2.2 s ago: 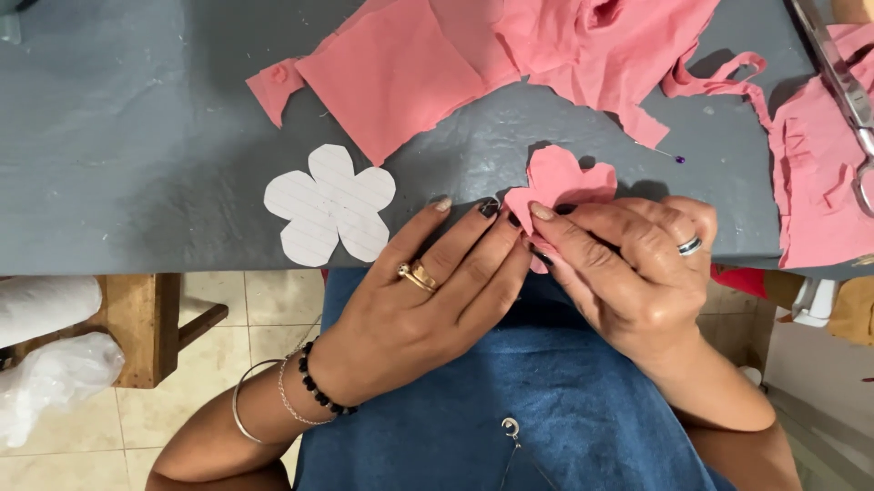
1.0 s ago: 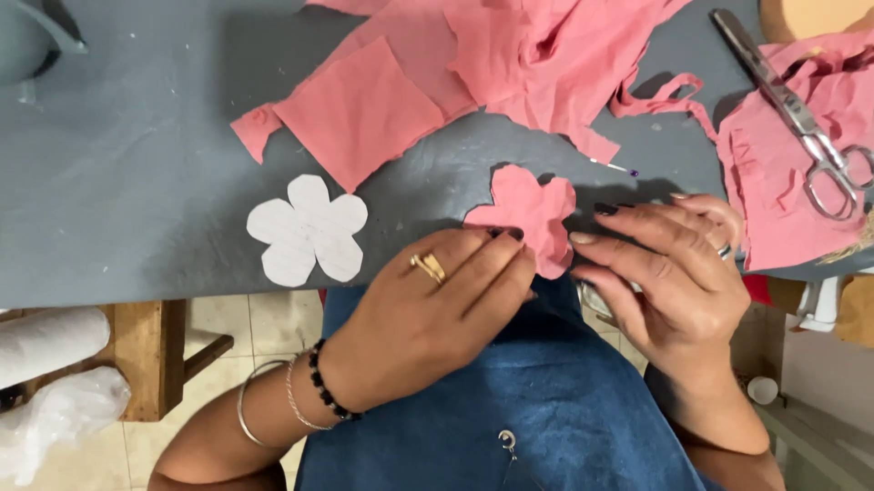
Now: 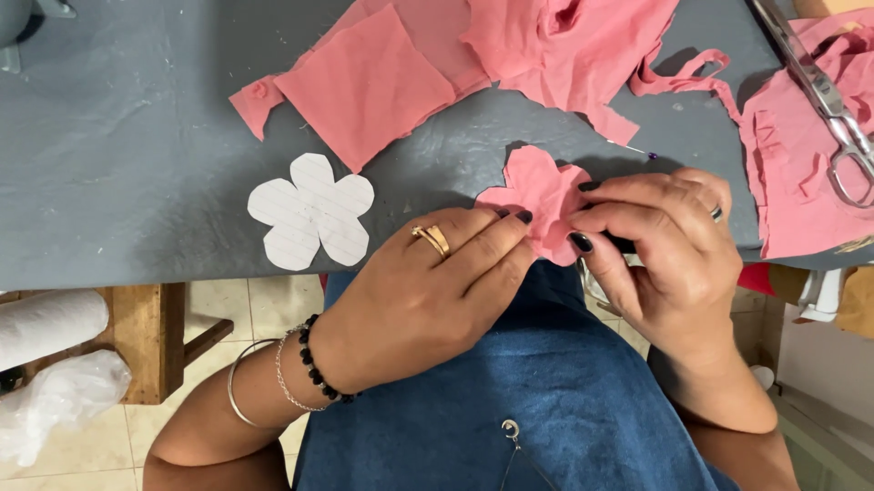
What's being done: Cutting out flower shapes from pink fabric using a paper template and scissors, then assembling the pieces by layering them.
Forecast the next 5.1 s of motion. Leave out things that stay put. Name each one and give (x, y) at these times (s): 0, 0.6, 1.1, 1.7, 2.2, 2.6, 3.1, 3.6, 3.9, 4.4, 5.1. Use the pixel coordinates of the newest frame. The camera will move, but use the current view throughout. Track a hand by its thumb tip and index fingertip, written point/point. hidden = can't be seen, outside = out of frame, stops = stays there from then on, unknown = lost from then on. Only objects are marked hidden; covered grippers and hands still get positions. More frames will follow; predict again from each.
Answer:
pink fabric flower: (538, 203) (539, 206) (532, 208) (535, 199) (548, 201) (604, 101) outside outside outside outside outside
left hand: (513, 258)/(527, 246) (521, 257)/(532, 245) (522, 262)/(512, 270) (521, 242)/(535, 229) (539, 244)/(543, 225) (568, 84)/(593, 91) outside outside outside outside outside
right hand: (581, 228)/(583, 218) (577, 254)/(585, 232) (551, 257)/(553, 242) (561, 259)/(547, 245) (571, 266)/(565, 248) (704, 58)/(688, 50) outside outside outside outside outside

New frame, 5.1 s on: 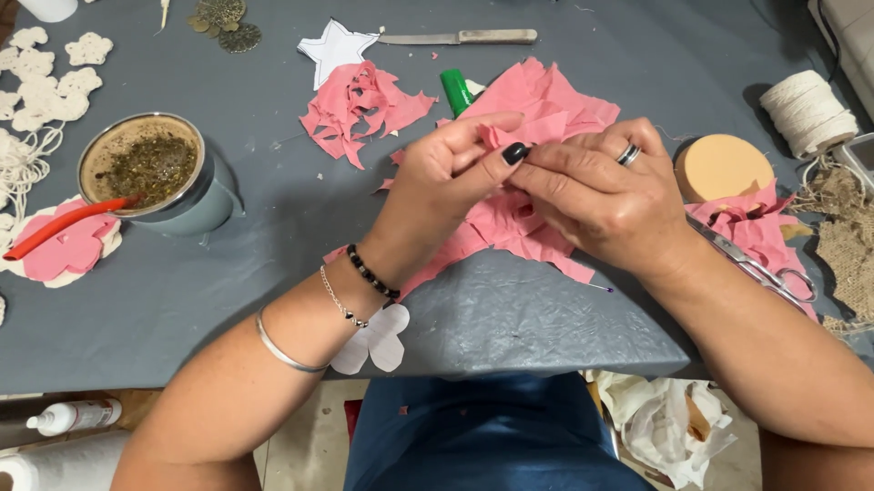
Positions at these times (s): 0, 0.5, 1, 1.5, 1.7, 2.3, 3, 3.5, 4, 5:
pink fabric flower: (503, 140) (509, 157) (516, 165) (540, 174) (540, 173) (537, 165) (520, 158) (531, 171) (512, 161) (520, 168)
left hand: (514, 153)/(523, 119) (500, 148)/(512, 135) (510, 155)/(509, 146) (525, 176)/(546, 180) (520, 176)/(542, 174) (516, 171)/(541, 167) (534, 162)/(514, 148) (516, 159)/(521, 168) (526, 164)/(513, 151) (537, 181)/(540, 181)
right hand: (525, 169)/(513, 168) (555, 153)/(552, 139) (526, 183)/(523, 149) (538, 163)/(536, 163) (540, 166)/(533, 157) (544, 165)/(531, 151) (541, 176)/(532, 150) (531, 185)/(553, 164) (549, 153)/(532, 150) (651, 143)/(646, 147)

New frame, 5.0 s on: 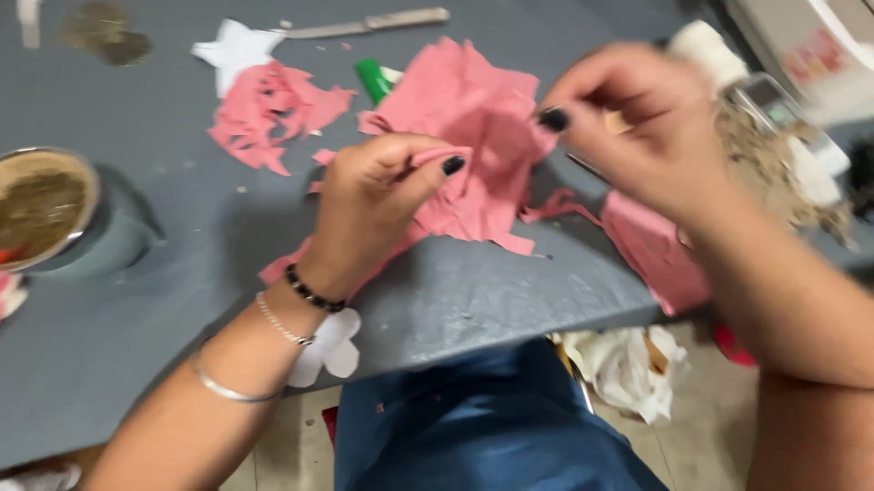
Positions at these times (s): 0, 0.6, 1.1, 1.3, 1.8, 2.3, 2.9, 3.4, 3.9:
pink fabric flower: (440, 154) (452, 171) (431, 165) (414, 149) (358, 101) (379, 124) (371, 110) (374, 116) (377, 114)
metal scissors: (587, 164) (656, 205) (676, 140) (610, 124) (475, 88) (446, 124) (436, 117) (433, 123) (438, 127)
left hand: (459, 165)/(462, 165) (469, 179)/(470, 171) (453, 172)/(459, 167) (431, 151)/(443, 141) (379, 97)/(388, 87) (411, 124)/(422, 112) (387, 114)/(396, 107) (390, 119)/(399, 115) (391, 119)/(402, 116)
right hand: (557, 113)/(555, 118) (717, 253)/(695, 200) (711, 205)/(727, 172) (612, 190)/(602, 177) (475, 163)/(490, 135) (457, 202)/(492, 153) (460, 184)/(494, 155) (460, 181)/(493, 155) (460, 191)/(496, 165)

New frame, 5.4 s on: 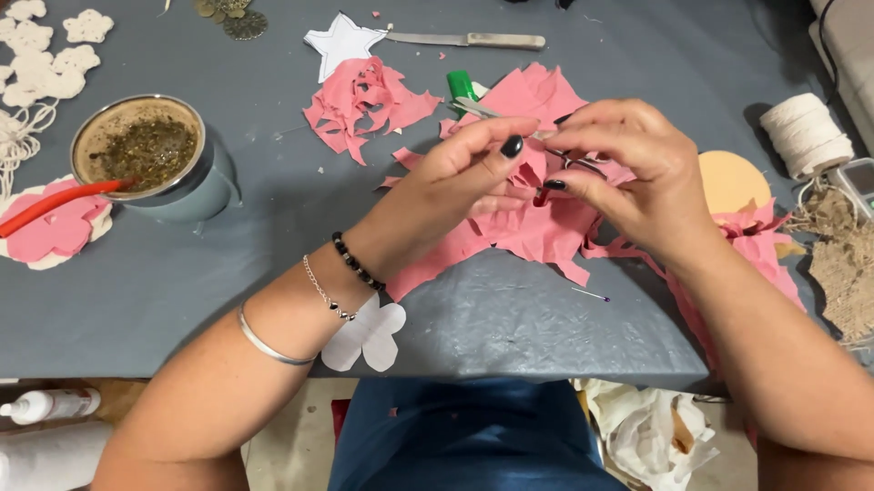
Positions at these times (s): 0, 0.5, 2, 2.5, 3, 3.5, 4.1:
pink fabric flower: (530, 157) (545, 163) (532, 154) (532, 153) (527, 157) (476, 266) outside
left hand: (512, 152)/(538, 126) (529, 178)/(500, 206) (526, 189)/(554, 165) (502, 168)/(515, 166) (508, 151)/(508, 153) (476, 261)/(479, 254) outside
right hand: (551, 172)/(551, 142) (563, 150)/(563, 152) (557, 169)/(555, 140) (567, 147)/(569, 131) (563, 162)/(559, 137) (546, 191)/(553, 148) (532, 195)/(533, 170)

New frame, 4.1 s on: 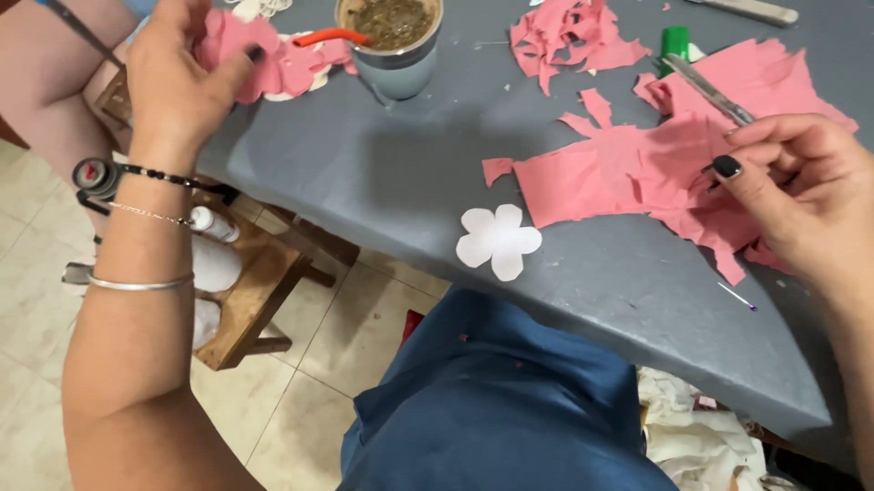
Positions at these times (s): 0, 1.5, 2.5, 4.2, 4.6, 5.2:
pink fabric flower: (239, 57) (346, 53) stops
mate cup with red straw: (392, 34) (668, 269) (782, 333) (461, 5) (457, 5) outside
cut-up pink fabric scrap: (571, 38) (571, 38) (571, 38) (571, 38) (571, 38) (560, 14)
left hand: (257, 62)/(231, 3) (684, 348)/(700, 197) (803, 406)/(765, 279) (491, 12)/(453, 2) (486, 42)/outside (458, 32)/outside
right hand: (724, 162)/(738, 137) (811, 111)/(842, 94) (798, 117)/(823, 97) unknown

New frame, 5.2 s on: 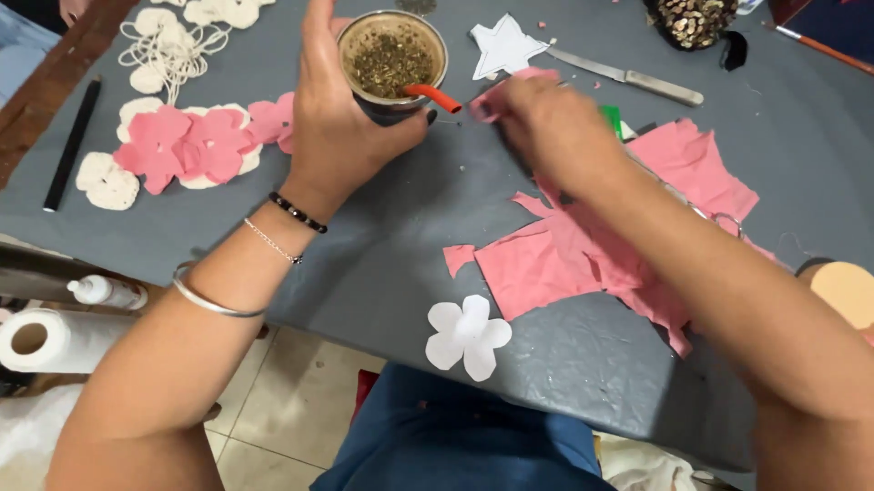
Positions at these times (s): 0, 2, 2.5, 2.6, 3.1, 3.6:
white paper flower template: (467, 337) (467, 337) (452, 348) (459, 345) (470, 342) (470, 220)
mate cup with red straw: (391, 68) (471, 102) hidden hidden hidden hidden
cut-up pink fabric scrap: (512, 93) (578, 140) stops
left hand: (416, 115)/outside (422, 114)/(389, 54) (489, 397)/(482, 377) (481, 421)/(475, 388) (456, 379)/(482, 375) (485, 260)/(492, 251)
right hand: (507, 117)/(494, 117) (771, 216)/(770, 218) unknown

